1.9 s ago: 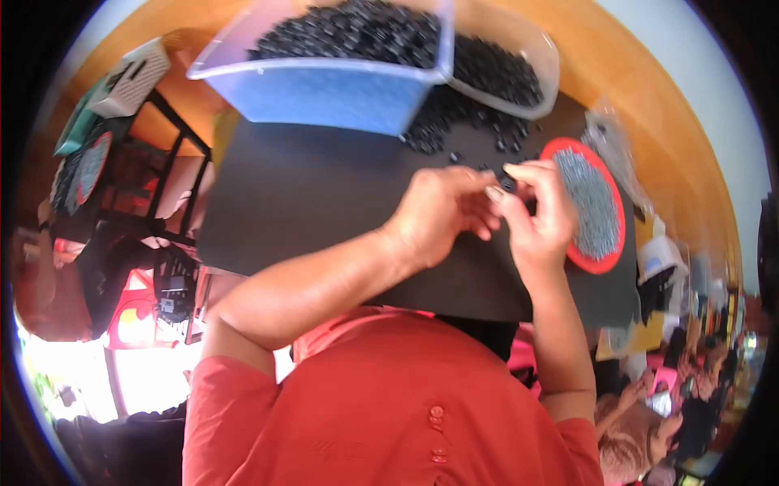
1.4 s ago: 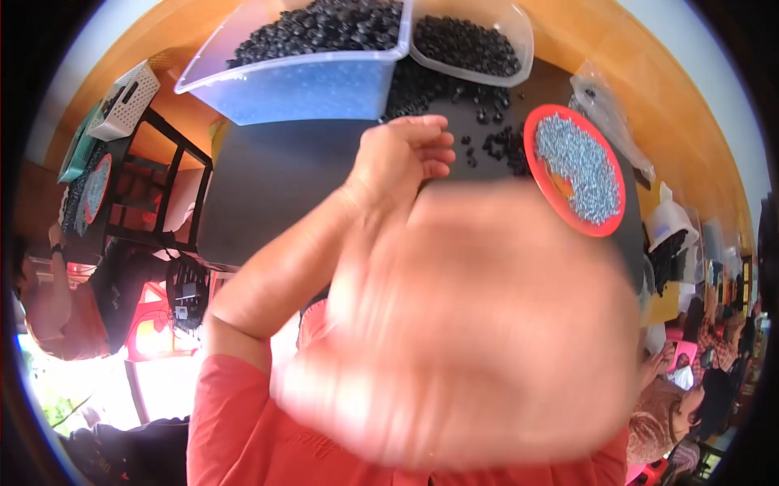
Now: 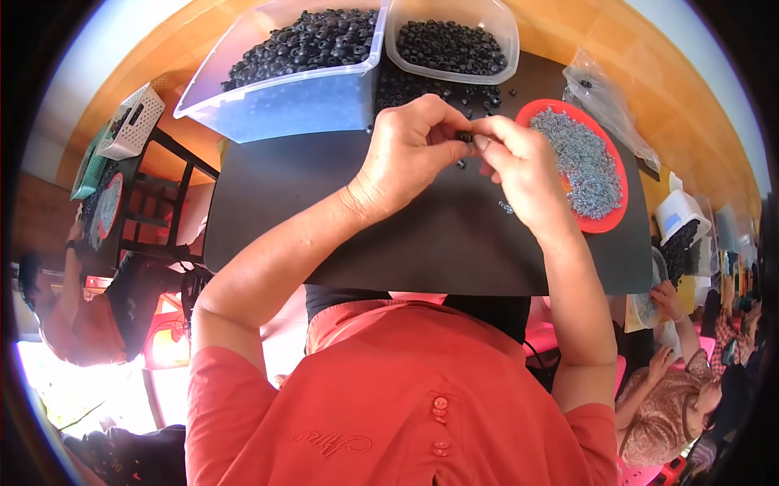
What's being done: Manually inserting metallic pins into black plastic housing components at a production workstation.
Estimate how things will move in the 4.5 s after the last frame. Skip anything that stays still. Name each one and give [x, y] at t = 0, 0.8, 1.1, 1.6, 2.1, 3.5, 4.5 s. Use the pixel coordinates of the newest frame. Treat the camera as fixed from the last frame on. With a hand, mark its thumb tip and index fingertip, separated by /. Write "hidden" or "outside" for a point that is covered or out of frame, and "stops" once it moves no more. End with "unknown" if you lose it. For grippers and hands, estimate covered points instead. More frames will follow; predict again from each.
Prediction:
round black plastic housing: [465, 137] [441, 152] [441, 150] [443, 156] [435, 145] [440, 159] hidden
left hand: [463, 149]/[463, 131] [442, 164]/[439, 149] [434, 161]/[439, 145] [438, 167]/[444, 148] [428, 156]/[434, 141] [428, 167]/[440, 156] [415, 140]/[418, 130]
right hand: [481, 139]/[467, 131] [455, 160]/[452, 153] [455, 158]/[450, 149] [457, 161]/[454, 155] [460, 155]/[455, 148] [455, 163]/[456, 158] [402, 239]/[392, 213]

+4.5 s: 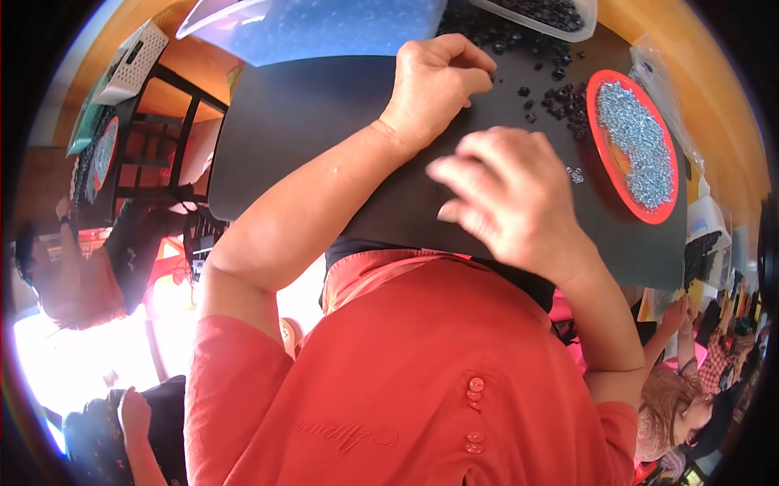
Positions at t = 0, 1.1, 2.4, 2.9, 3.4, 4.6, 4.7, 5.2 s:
round black plastic housing: hidden [480, 76] [486, 76] [499, 93] [499, 97] [503, 81] [504, 78] [516, 86]
left hand: [484, 83]/[487, 72] [476, 82]/[485, 73] [486, 85]/[494, 72] [495, 101]/[506, 91] [497, 104]/[506, 94] [498, 82]/[513, 76] [498, 81]/[512, 74] [504, 81]/[511, 78]
right hand: [462, 195]/[458, 163] [524, 396]/[509, 374] [621, 151]/[622, 139] [626, 168]/[628, 158] [625, 140]/[626, 134] [527, 92]/[526, 83] stops

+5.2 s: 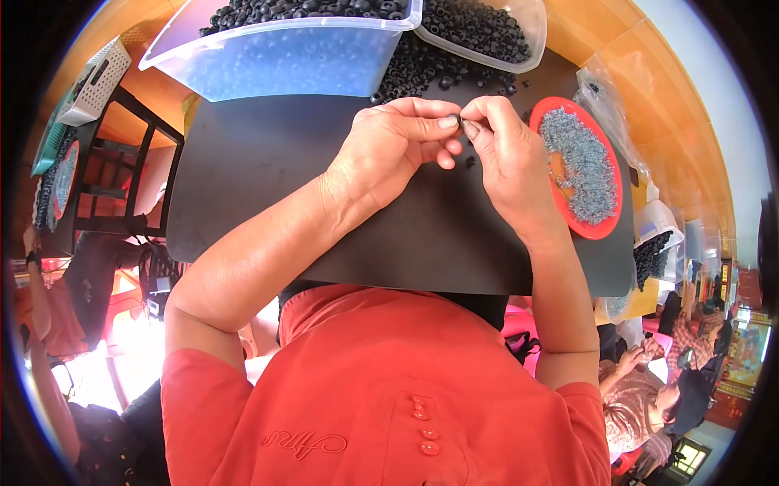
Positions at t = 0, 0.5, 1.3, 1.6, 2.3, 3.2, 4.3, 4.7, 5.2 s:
round black plastic housing: [458, 122] [461, 131] [446, 114] [450, 114] [467, 129] [467, 134] [473, 136] [478, 143] outside
small black plastic insert: hidden hidden [470, 159] [465, 155] [474, 122] [472, 130] hidden hidden hidden
left hand: [447, 118]/[453, 114] [451, 126]/[457, 125] [439, 113]/[449, 109] [441, 113]/[452, 108] [459, 127]/[463, 125] [459, 133]/[460, 130] [447, 116]/[462, 135] [442, 113]/[459, 135] [438, 101]/[450, 130]
right hand: [473, 124]/[471, 116] [479, 131]/[472, 127] [503, 137]/[499, 129] [475, 157]/[477, 148] [483, 122]/[473, 110] [480, 131]/[474, 120] [475, 147]/[484, 127] [473, 149]/[488, 138] outside

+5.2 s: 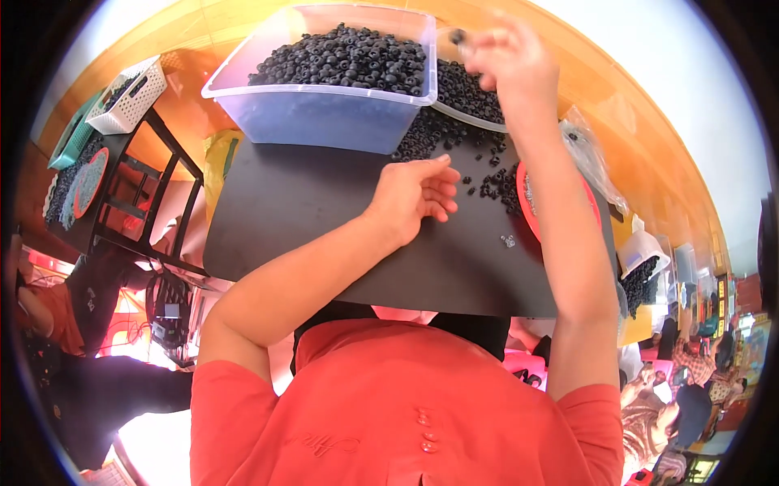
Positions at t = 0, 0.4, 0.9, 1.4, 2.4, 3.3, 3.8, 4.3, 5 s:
round black plastic housing: hidden hidden [496, 168] [482, 190] [473, 202] [472, 203] [471, 205] [477, 196] [474, 192]
small silver metal pin: hidden hidden hidden hidden hidden hidden hidden [500, 197] [479, 190]
left hand: [445, 158]/[453, 182] [432, 148]/[438, 165] [450, 161]/[454, 172] [468, 180]/[481, 192] [465, 196]/[469, 199] [467, 202]/[468, 200] [468, 201]/[468, 201] [469, 191]/[475, 190] [466, 188]/[474, 185]
right hand: [472, 54]/[485, 36] [512, 145]/[509, 136] [502, 179]/[502, 165] [487, 201]/[492, 181] [558, 230]/[556, 221] [547, 208]/[541, 203] [552, 208]/[548, 202] [511, 200]/[513, 195] [486, 187]/[492, 187]

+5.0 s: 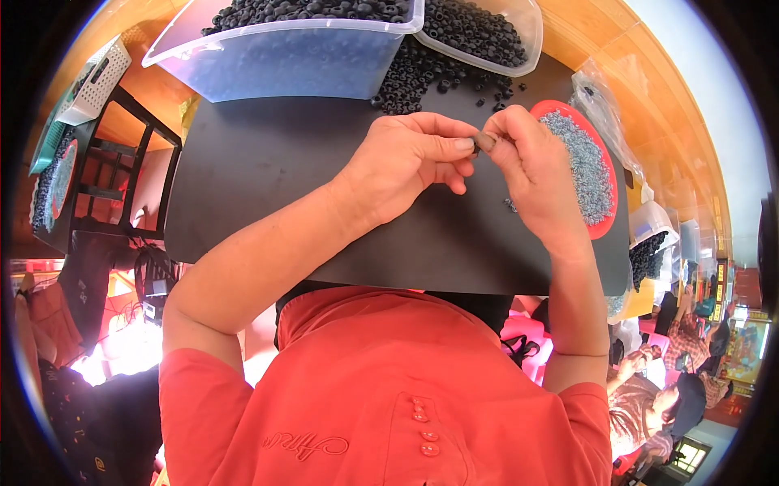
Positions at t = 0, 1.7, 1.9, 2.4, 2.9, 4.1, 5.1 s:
round black plastic housing: [473, 145] [429, 96] [431, 99] [483, 127] [522, 130] [498, 140] [494, 139]
small black plastic insert: hidden hidden hidden [501, 120] [530, 124] [503, 136] hidden
left hand: [464, 140]/[474, 137] [423, 95]/[426, 89] [423, 94]/[428, 89] [476, 123]/[479, 117] [512, 124]/[512, 115] [488, 139]/[486, 127] [486, 140]/[486, 135]
right hand: [490, 139]/[496, 140] [402, 163]/[404, 155] [407, 166]/[405, 149] [508, 125]/[504, 109] [533, 130]/[536, 114] [512, 138]/[511, 130] [507, 134]/[514, 128]

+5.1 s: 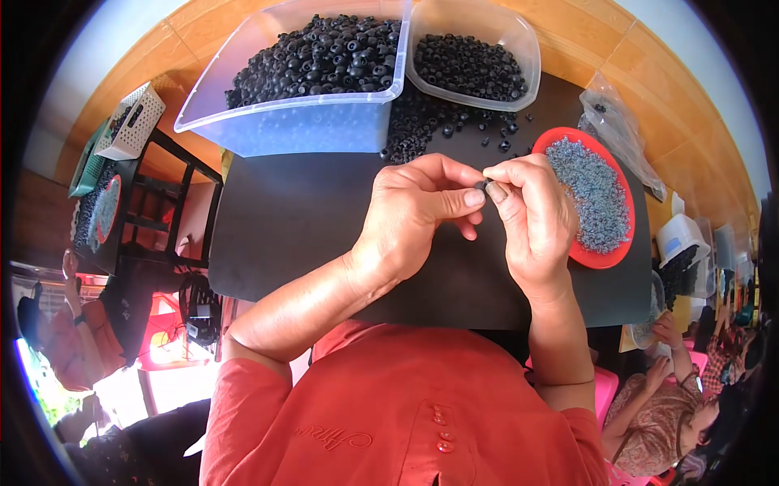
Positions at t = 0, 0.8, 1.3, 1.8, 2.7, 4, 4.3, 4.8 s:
round black plastic housing: [482, 186] [478, 181] [488, 196] [495, 177] hidden hidden hidden hidden
left hand: [475, 187]/[478, 181] [466, 175]/[473, 175] [477, 195]/[482, 185] [462, 160]/[482, 183] unknown
right hand: [492, 181]/[498, 174] [470, 193]/[479, 165] [488, 196]/[497, 179] [483, 179]/[498, 167] [587, 188]/[583, 180] [529, 246]/[538, 226] [496, 258]/[505, 242] [580, 209]/[580, 202]

